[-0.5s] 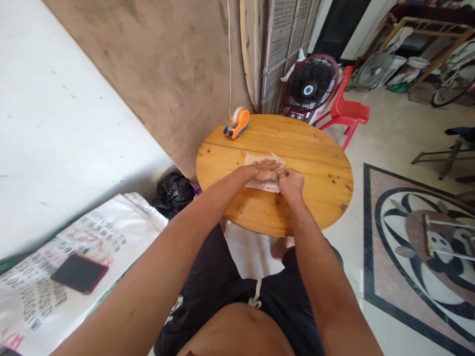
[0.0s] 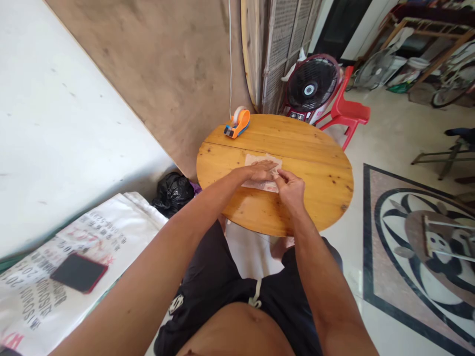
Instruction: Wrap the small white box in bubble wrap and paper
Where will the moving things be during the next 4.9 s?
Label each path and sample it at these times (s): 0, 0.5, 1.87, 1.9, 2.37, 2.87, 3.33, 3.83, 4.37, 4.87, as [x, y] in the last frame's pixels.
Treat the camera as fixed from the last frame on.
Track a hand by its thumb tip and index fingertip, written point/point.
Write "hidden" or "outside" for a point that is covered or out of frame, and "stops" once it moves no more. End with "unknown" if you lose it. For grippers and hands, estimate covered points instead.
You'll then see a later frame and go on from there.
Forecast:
translucent pinkish-white wrapping bundle: [263, 172] [263, 173] [263, 179] [263, 179] [261, 178] [266, 172] [269, 167] [274, 167] stops
left hand: [277, 179]/[278, 164] [274, 179]/[275, 168] [254, 182]/[251, 183] [254, 181]/[250, 182] [255, 174]/[253, 176] [263, 173]/[262, 176] [270, 177]/[271, 179] [275, 181]/[275, 183] [279, 195]/[283, 178] [276, 195]/[285, 182]
right hand: [276, 176]/[275, 171] [278, 179]/[275, 175] [274, 182]/[270, 180] [274, 182]/[270, 181] [274, 182]/[268, 178] [271, 181]/[267, 174] [271, 179]/[265, 176] [272, 183]/[266, 179] [278, 186]/[271, 174] [270, 165]/[281, 155]

